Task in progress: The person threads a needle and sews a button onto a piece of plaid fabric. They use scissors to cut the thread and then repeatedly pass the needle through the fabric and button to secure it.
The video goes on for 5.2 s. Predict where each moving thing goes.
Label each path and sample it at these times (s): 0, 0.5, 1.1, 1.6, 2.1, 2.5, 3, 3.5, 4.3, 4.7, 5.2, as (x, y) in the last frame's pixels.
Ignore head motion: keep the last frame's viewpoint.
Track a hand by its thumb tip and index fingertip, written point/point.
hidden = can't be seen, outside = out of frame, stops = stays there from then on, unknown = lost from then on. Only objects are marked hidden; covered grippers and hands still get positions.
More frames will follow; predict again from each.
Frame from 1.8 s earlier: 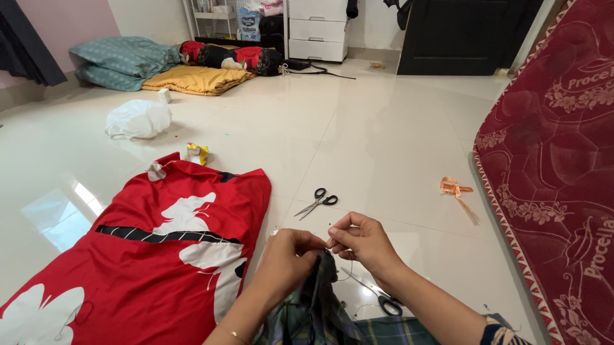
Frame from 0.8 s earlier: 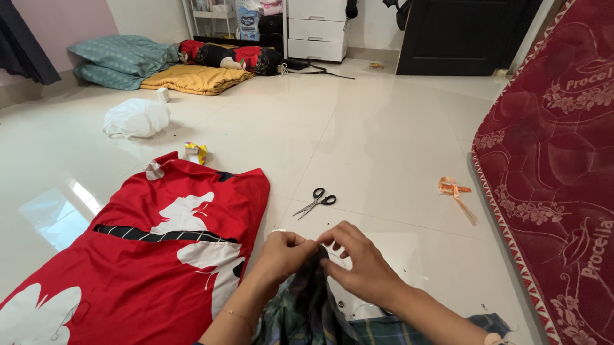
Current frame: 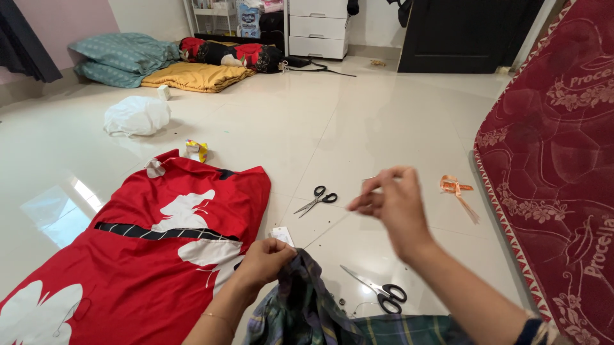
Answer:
green plaid shirt: (307, 309) (303, 311) (301, 314) (301, 314) (308, 318) (314, 319) (315, 321) (323, 322) (322, 321) (320, 316) (315, 317)
sewing needle with thread: (379, 180) (353, 218) (311, 266) (312, 265) (314, 265) (315, 263) (316, 263) (317, 259) (317, 251) (319, 248) (401, 164)
left hand: (292, 251)/(290, 258) (295, 251)/(292, 259) (298, 251)/(295, 253) (301, 259)/(299, 253) (303, 264)/(301, 256) (305, 259)/(303, 254) (309, 266)/(310, 258) (304, 261)/(307, 276) (310, 254)/(305, 259) (307, 258)/(300, 263) (299, 270)/(291, 271)
right hand: (384, 173)/(382, 179) (351, 216)/(353, 219) (316, 275)/(313, 283) (314, 273)/(312, 281) (317, 269)/(314, 277) (319, 264)/(312, 271) (320, 263)/(312, 268) (323, 262)/(316, 266) (321, 256)/(318, 249) (327, 238)/(329, 239) (393, 167)/(387, 173)

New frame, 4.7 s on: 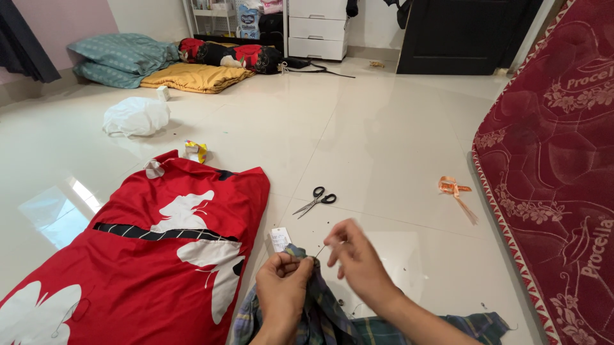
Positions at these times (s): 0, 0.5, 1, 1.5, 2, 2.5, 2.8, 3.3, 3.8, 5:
green plaid shirt: (321, 316) (317, 317) (317, 319) (318, 320) (318, 320) (319, 318) (319, 318) (309, 323) (316, 323) (305, 310)
sewing needle with thread: (321, 248) (403, 165) (331, 253) (323, 260) (319, 261) (315, 258) (314, 257) hidden hidden (346, 224)
left hand: (309, 258)/(302, 263) (301, 270)/(293, 271) (307, 264)/(301, 265) (305, 263)/(300, 264) (307, 263)/(301, 264) (308, 261)/(304, 263) (308, 260)/(303, 262) (305, 246)/(298, 253) (304, 243)/(305, 248) (289, 242)/(286, 240)
right hand: (329, 239)/(331, 240) (396, 168)/(390, 173) (335, 259)/(338, 263) (333, 265)/(337, 263) (327, 264)/(333, 262) (321, 263)/(320, 258) (316, 255)/(320, 254) (310, 271)/(302, 265) (314, 253)/(313, 251) (343, 224)/(343, 229)

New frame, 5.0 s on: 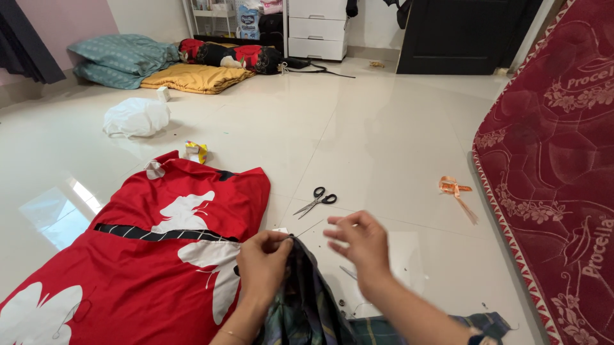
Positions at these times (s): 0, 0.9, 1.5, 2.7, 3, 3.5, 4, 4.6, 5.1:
green plaid shirt: (305, 309) (308, 311) (309, 314) (317, 319) (316, 320) (313, 318) (312, 316) (317, 326) (322, 317)
sewing needle with thread: (345, 222) (325, 265) (321, 268) (322, 267) (320, 268) (321, 269) (319, 266) (311, 271) (320, 249)
left hand: (289, 240)/(286, 239) (301, 253)/(299, 261) (304, 250)/(305, 259) (316, 262)/(315, 251) (315, 262)/(316, 253) (310, 258)/(311, 249) (310, 264)/(311, 251) (303, 251)/(305, 263) (311, 251)/(311, 254)
right hand: (342, 222)/(342, 227) (327, 261)/(329, 265) (325, 267)/(327, 271) (324, 264)/(321, 265) (322, 268)/(319, 267) (323, 275)/(318, 274) (324, 272)/(318, 272) (313, 269)/(314, 271) (322, 252)/(321, 249)

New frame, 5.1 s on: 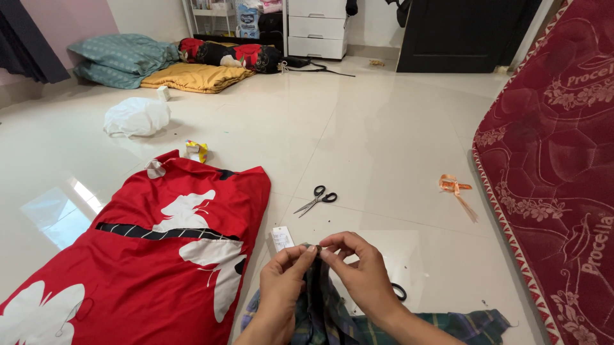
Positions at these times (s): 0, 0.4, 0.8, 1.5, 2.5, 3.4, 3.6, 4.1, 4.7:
sewing needle with thread: (319, 248) (323, 247) (362, 205) (393, 154) (325, 239) (322, 245) (320, 247) (317, 251) (315, 255)
left hand: (311, 250)/(311, 253) (314, 249)/(314, 252) (310, 253)/(310, 257) (302, 259)/(304, 264) (303, 254)/(307, 256) (306, 252)/(309, 255) (305, 253)/(309, 254) (306, 252)/(309, 254) (313, 259)/(312, 256)
right hand: (322, 252)/(321, 248) (327, 244)/(328, 245) (355, 203)/(351, 211) (392, 154)/(382, 164) (331, 237)/(319, 241) (326, 241)/(323, 246) (325, 243)/(321, 247) (322, 248)/(320, 251) (319, 254)/(318, 256)

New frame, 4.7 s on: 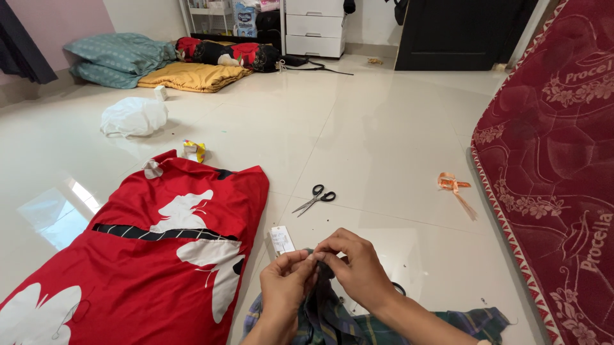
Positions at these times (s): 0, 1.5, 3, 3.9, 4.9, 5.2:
green plaid shirt: (322, 318) (313, 311) (306, 307) (305, 308) (320, 316) (323, 318)
sewing needle with thread: (314, 253) (317, 245) (376, 170) (322, 250) (321, 253) (327, 253)
left hand: (312, 257)/(311, 255) (311, 247)/(313, 245) (305, 238)/(305, 240) (305, 247)/(306, 242) (310, 255)/(312, 248) (326, 257)/(318, 241)
right hand: (318, 252)/(316, 255) (324, 253)/(313, 242) (366, 179)/(365, 178) (327, 251)/(326, 256) (321, 256)/(322, 259) (327, 255)/(325, 257)

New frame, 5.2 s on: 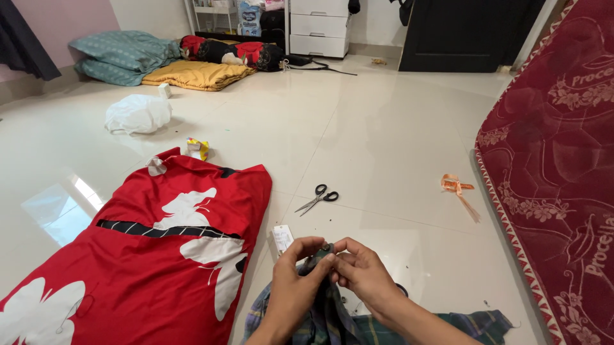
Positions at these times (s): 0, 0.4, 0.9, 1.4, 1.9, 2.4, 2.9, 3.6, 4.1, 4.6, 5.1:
sewing needle with thread: (331, 253) (332, 256) (332, 259) (332, 258) (331, 256) (331, 255) (329, 246) (326, 235) (380, 156) (330, 225) (325, 240)
left hand: (330, 257)/(322, 241) (329, 259)/(325, 248) (327, 261)/(328, 248) (326, 261)/(329, 246) (323, 258)/(329, 244) (324, 258)/(329, 245) (317, 256)/(302, 227) (312, 243)/(313, 247) (292, 247)/(292, 251) (307, 245)/(303, 240) (314, 251)/(306, 241)
right hand: (330, 256)/(329, 258) (330, 260)/(328, 260) (334, 263)/(330, 264) (336, 259)/(330, 261) (335, 258)/(329, 259) (335, 255)/(330, 255) (320, 245)/(311, 244) (331, 229)/(326, 232) (376, 166)/(371, 171) (337, 228)/(333, 230) (339, 241)/(333, 241)

